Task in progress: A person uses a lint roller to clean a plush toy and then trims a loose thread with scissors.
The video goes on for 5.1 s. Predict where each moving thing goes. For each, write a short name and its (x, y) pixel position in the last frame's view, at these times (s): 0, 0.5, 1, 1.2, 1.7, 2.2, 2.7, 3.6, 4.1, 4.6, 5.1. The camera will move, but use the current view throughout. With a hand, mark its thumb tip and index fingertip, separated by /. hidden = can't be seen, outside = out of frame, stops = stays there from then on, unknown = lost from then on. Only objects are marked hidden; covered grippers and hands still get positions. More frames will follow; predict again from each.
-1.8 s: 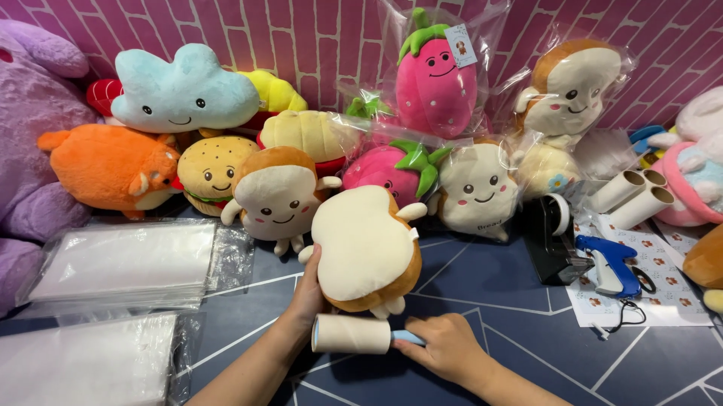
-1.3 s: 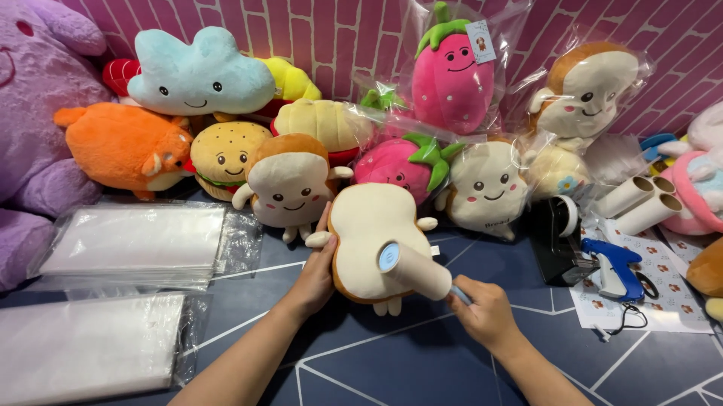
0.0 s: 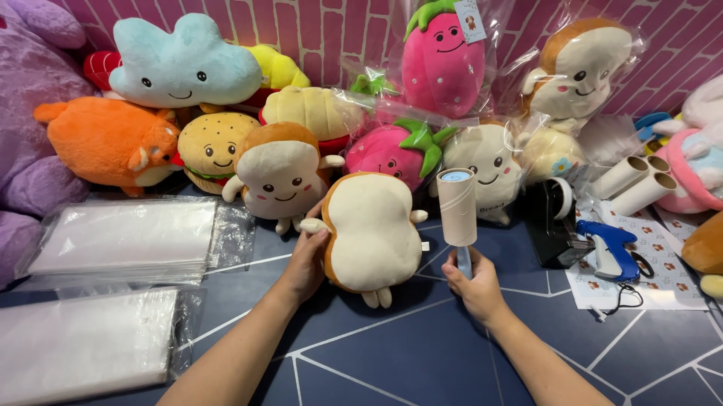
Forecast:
bread slice plush toy: (371, 232) (399, 258) (371, 245) (377, 240) (371, 233) (372, 234) (372, 236) (368, 229) (366, 228) (363, 231) (370, 234)
lint roller with blue handle: (460, 219) (441, 226) (436, 220) (446, 214) (427, 213) (396, 276) (410, 200) (391, 252) (403, 258) (405, 279) (405, 202)
left hand: (325, 226)/(329, 199) (377, 267)/(354, 218) (333, 225)/(318, 202) (340, 231)/(330, 205) (320, 225)/(328, 199) (335, 232)/(341, 206) (329, 222)/(347, 220) (323, 213)/(337, 207) (321, 212)/(335, 205) (320, 211)/(331, 199) (321, 216)/(332, 211)
right hand: (442, 263)/(445, 267) (431, 265)/(430, 265) (434, 265)/(432, 261) (444, 257)/(437, 254) (448, 254)/(449, 237) (431, 300)/(422, 285) (443, 242)/(440, 219) (426, 270)/(416, 257) (437, 273)/(430, 261) (432, 281)/(450, 286) (440, 238)/(436, 213)

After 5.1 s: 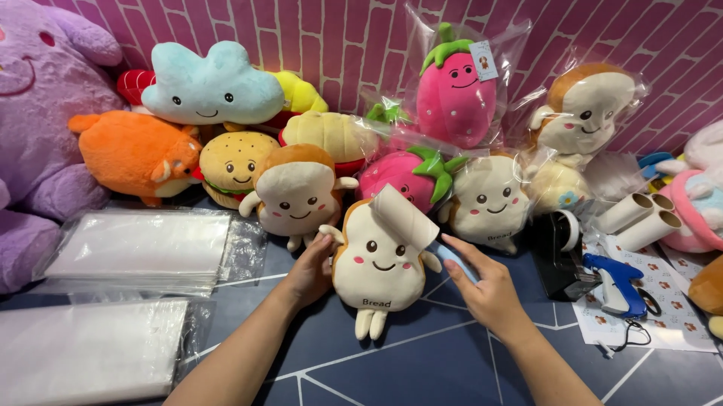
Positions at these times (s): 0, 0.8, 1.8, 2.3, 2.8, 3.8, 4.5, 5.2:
lint roller with blue handle: (415, 227) (395, 299) (393, 307) (382, 318) (378, 318) (383, 320) (377, 307) (360, 314)
left hand: (332, 237)/(343, 233) (329, 232)/(354, 217) (351, 259)/(358, 241) (350, 258)/(355, 243) (349, 257)/(354, 238) (337, 241)/(350, 233) (317, 226)/(354, 219) (317, 225)/(353, 219)
right hand: (448, 264)/(444, 239) (432, 319)/(428, 307) (421, 325)/(423, 309) (417, 327)/(419, 312) (413, 326)/(418, 313) (417, 331)/(420, 314) (415, 323)/(411, 311) (399, 333)/(394, 321)

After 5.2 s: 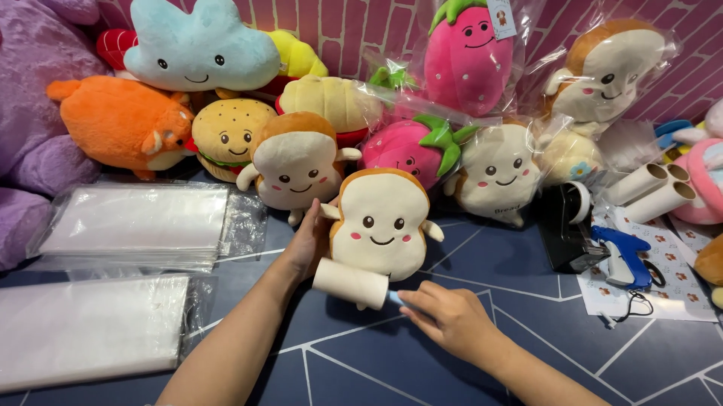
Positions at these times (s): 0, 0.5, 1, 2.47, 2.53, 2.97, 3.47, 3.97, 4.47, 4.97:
lint roller with blue handle: (364, 288) (478, 270) (563, 233) (569, 207) stops
black-handled scissors: (648, 271) (648, 271) hidden (644, 266) (641, 264) (666, 279) (717, 286) (446, 274) stops
left hand: (320, 199)/(356, 191) (320, 199)/(355, 189) (321, 201)/(357, 189) (325, 207)/(353, 206) (324, 207)/(353, 204) (352, 237)/(351, 203) (359, 231)/(359, 209) (368, 244)/(356, 210) (372, 249)/(356, 217) (374, 251)/(354, 217)
right hand: (405, 308)/(400, 297) (537, 314)/(533, 299) (591, 213)/(615, 190) (640, 276)/(649, 286) (640, 276)/(649, 286) (669, 289)/(689, 293) (691, 295)/(707, 291) (461, 296)/(472, 292) stops

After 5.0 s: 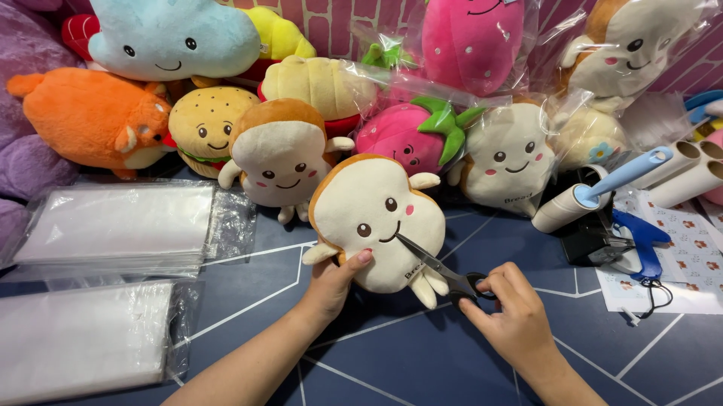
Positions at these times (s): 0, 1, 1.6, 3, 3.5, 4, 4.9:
bread slice plush toy: (378, 224) (378, 226) (380, 223) (392, 239) (398, 247) stops
black-handled scissors: (451, 276) (447, 275) (445, 274) (478, 261) (466, 272) stops
left hand: (368, 252)/(347, 213) (368, 253)/(346, 213) (370, 254)/(349, 211) (361, 250)/(363, 217) (366, 254)/(372, 218) stops
right hand: (466, 297)/(482, 295) (465, 297)/(482, 297) (463, 301)/(479, 301) (477, 286)/(506, 285) (480, 292)/(501, 288) (485, 294)/(503, 295) (493, 285)/(507, 294)

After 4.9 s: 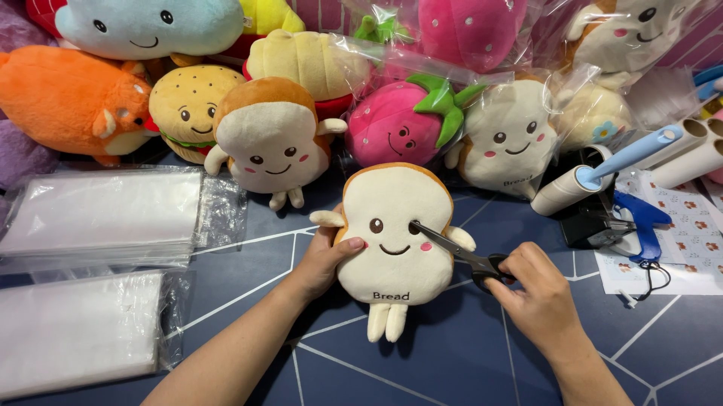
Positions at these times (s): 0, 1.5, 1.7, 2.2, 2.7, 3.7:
bread slice plush toy: (395, 235) (374, 223) (373, 222) (374, 216) (384, 231) (386, 220)
black-handled scissors: (469, 258) (486, 233) (478, 243) (451, 259) (461, 254) (470, 245)
left hand: (362, 242)/(368, 202) (325, 200)/(351, 189) (323, 195)/(358, 196) (324, 195)/(354, 191) (340, 218)/(358, 193) (373, 260)/(345, 194)
right hand: (492, 271)/(507, 279) (472, 254)/(492, 260) (463, 261)/(482, 267) (453, 281)/(475, 278) (455, 277)/(482, 275) (458, 267)/(481, 268)

